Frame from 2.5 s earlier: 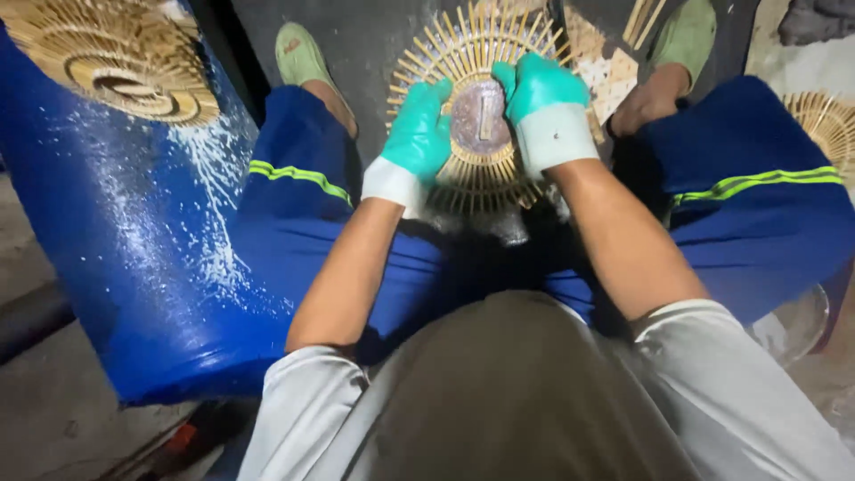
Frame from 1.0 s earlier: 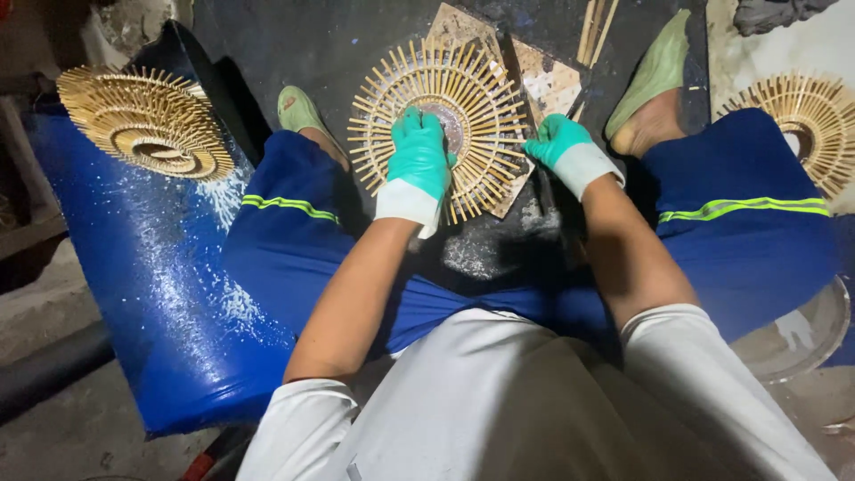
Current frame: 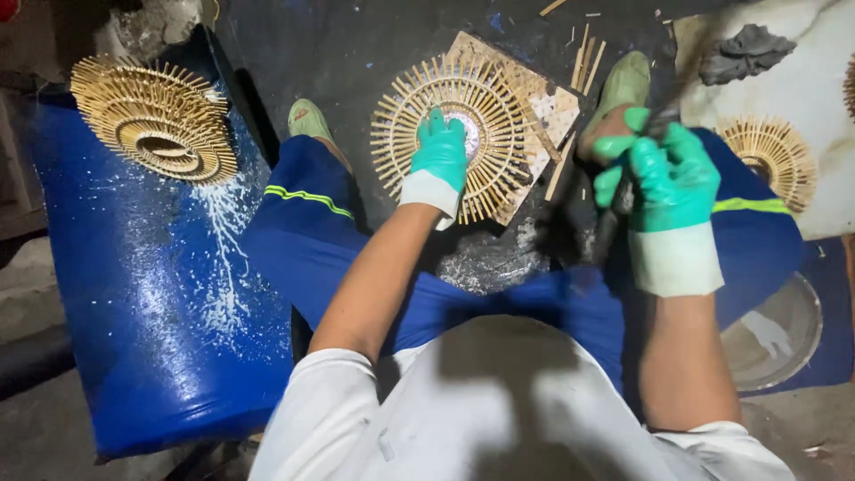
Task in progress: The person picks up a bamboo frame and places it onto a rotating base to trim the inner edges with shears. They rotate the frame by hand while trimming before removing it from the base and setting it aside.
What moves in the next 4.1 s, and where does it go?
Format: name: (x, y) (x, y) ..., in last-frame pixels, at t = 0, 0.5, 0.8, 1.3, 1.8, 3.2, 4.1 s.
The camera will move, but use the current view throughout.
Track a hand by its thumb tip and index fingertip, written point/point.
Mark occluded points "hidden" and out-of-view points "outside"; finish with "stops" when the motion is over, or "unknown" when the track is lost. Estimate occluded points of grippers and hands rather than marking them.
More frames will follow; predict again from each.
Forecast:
long dark metal knife: (631, 167) (527, 218) (546, 220) (550, 208) (542, 185) (519, 183) (511, 183)
left hand: (461, 155)/(456, 125) (457, 156)/(446, 116) (453, 157)/(442, 115) (444, 154)/(446, 119) (458, 158)/(432, 115) stops
right hand: (641, 140)/(637, 119) (528, 202)/(518, 182) (549, 206)/(542, 186) (554, 205)/(544, 185) (546, 185)/(538, 164) (525, 188)/(514, 172) (525, 192)/(519, 171)

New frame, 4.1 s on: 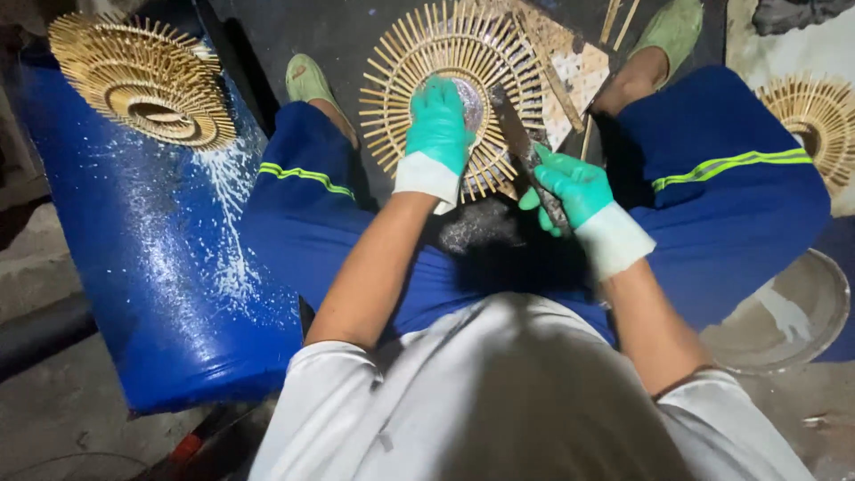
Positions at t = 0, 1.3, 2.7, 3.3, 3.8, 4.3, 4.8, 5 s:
round spoked bamboo frame with metal centre disc: (452, 103) (453, 106) (462, 112) (464, 117) (456, 122) (448, 128) (454, 127) (458, 118)
long dark metal knife: (532, 167) (543, 179) (543, 169) (602, 128) (561, 100) (516, 45) stops
left hand: (469, 136)/(447, 84) (468, 138)/(449, 88) (472, 135)/(458, 88) (455, 134)/(442, 101) (410, 147)/(410, 123) (420, 137)/(413, 117) (438, 133)/(439, 111) (414, 145)/(411, 121)
right hand: (546, 173)/(539, 149) (540, 168)/(534, 146) (543, 164)/(537, 143) (593, 133)/(591, 104) (581, 98)/(582, 80) (427, 93)/(455, 80) (433, 86)/(461, 75) (442, 46)/(468, 52)

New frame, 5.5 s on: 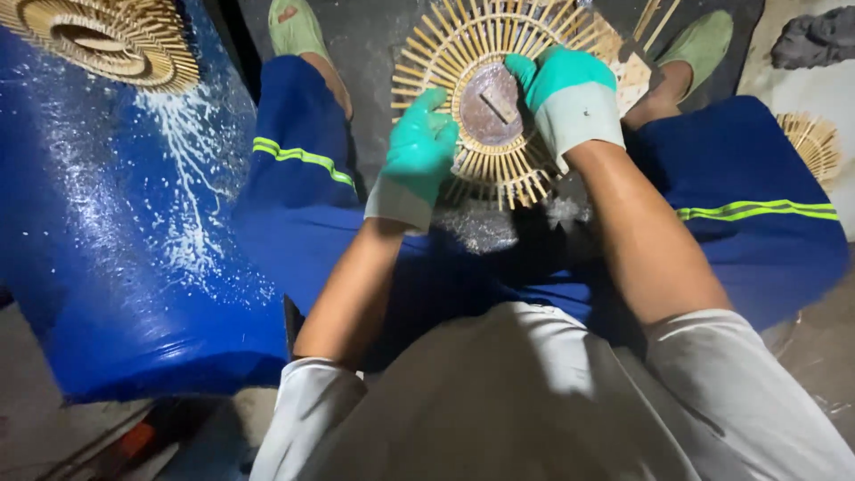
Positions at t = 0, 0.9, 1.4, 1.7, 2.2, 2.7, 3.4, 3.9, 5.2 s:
round spoked bamboo frame with metal centre disc: (492, 103) (492, 114) (497, 111) (506, 110) (508, 114) (508, 118) (511, 114) (527, 115) (508, 94)
left hand: (451, 132)/(441, 97) (469, 158)/(446, 89) (449, 138)/(442, 106) (468, 123)/(463, 62) (484, 146)/(475, 74) (468, 137)/(459, 97) (457, 128)/(462, 96) (486, 150)/(476, 103) (425, 99)/(420, 75)
right hand: (511, 65)/(544, 85) (508, 73)/(540, 94) (568, 30)/(580, 52) (564, 89)/(570, 119) (527, 65)/(552, 84) (535, 80)/(566, 87) (650, 21)/(619, 73) (615, 82)/(608, 117) (594, 100)/(601, 117)

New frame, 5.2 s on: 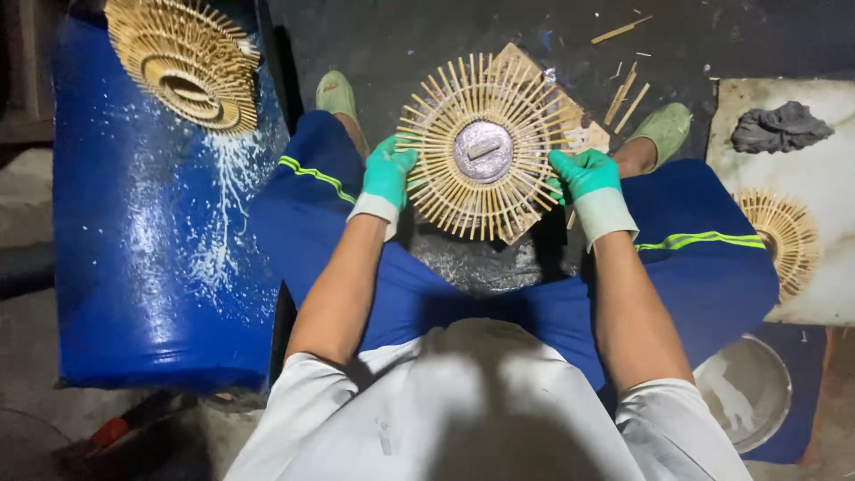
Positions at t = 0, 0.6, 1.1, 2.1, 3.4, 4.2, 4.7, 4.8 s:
round spoked bamboo frame with metal centre disc: (482, 148) (482, 145) (484, 147) (486, 166) (468, 167) (461, 162) (476, 164) (477, 170)
left hand: (415, 150)/(412, 133) (421, 157)/(410, 137) (497, 183)/(509, 121) (481, 171)/(478, 163) (395, 171)/(399, 175) (444, 165)/(417, 118) (476, 189)/(433, 122) (469, 184)/(430, 124)
right hand: (553, 154)/(562, 169) (550, 145)/(563, 160) (547, 149)/(558, 158) (599, 170)/(597, 181) (547, 154)/(545, 156) (532, 131)/(545, 143) (497, 113)/(522, 116) (524, 96)/(544, 101)

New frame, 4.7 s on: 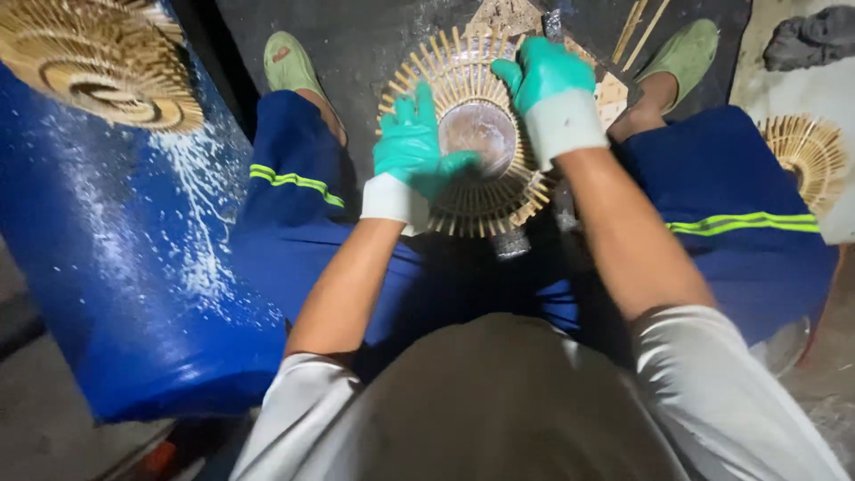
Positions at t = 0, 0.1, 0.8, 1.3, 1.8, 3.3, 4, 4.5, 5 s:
round spoked bamboo frame with metal centre disc: (474, 136) (477, 144) (478, 140) (480, 142) (475, 142) (491, 145) (486, 135) (480, 133) (472, 140)
left hand: (477, 167)/(417, 87) (468, 160)/(413, 89) (470, 151)/(415, 87) (472, 153)/(433, 72) (467, 155)/(420, 85) (483, 163)/(466, 67) (445, 146)/(420, 83) (470, 157)/(433, 78) (417, 132)/(380, 85)
right hand: (495, 69)/(527, 69) (531, 48)/(555, 49) (523, 50)/(557, 52) (513, 58)/(537, 64) (515, 83)/(547, 94) (538, 85)/(562, 96) (584, 70)/(590, 97) (523, 87)/(553, 106) (533, 125)/(562, 138)

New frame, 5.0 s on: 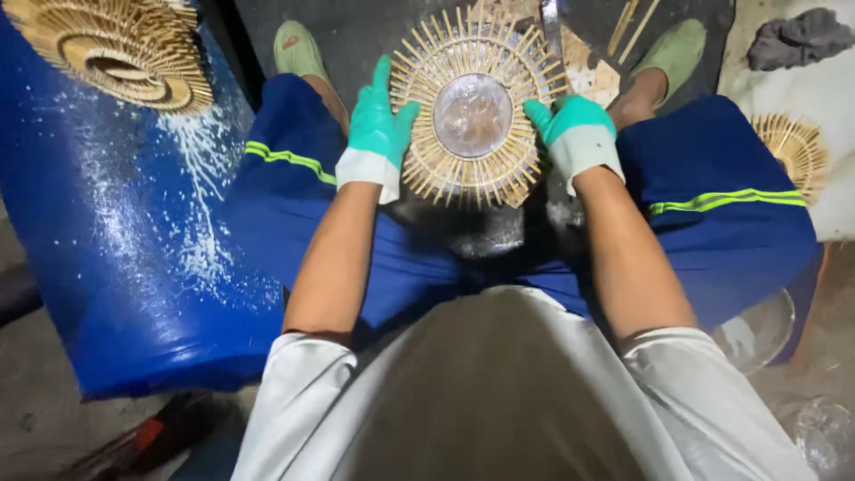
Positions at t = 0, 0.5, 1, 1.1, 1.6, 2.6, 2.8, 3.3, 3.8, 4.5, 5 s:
round spoked bamboo frame with metal centre disc: (472, 112) (476, 115) (472, 103) (471, 107) (470, 103) (596, 131) (581, 125) (476, 101) (474, 93) (480, 76) (491, 84)
long dark metal knife: (557, 73) (557, 73) (557, 73) (557, 73) (557, 73) (557, 73) (557, 73) (557, 73) (633, 152) outside (654, 309)
left hand: (417, 104)/(381, 53) (414, 107)/(376, 71) (400, 111)/(365, 85) (401, 103)/(363, 73) (407, 113)/(370, 78) (591, 167)/(598, 117) (576, 147)/(586, 110) (475, 111)/(473, 87) (479, 125)/(504, 59) (501, 113)/(502, 35) (499, 91)/(517, 59)
right hand: (532, 98)/(561, 114) (532, 105)/(561, 114) (579, 83)/(584, 115) (577, 89)/(581, 120) (528, 60)/(555, 76) (613, 83)/(582, 91) (606, 90)/(581, 89) (562, 143)/(583, 142) (574, 140)/(575, 150) (700, 180)/(666, 164) (615, 186)/(584, 191)

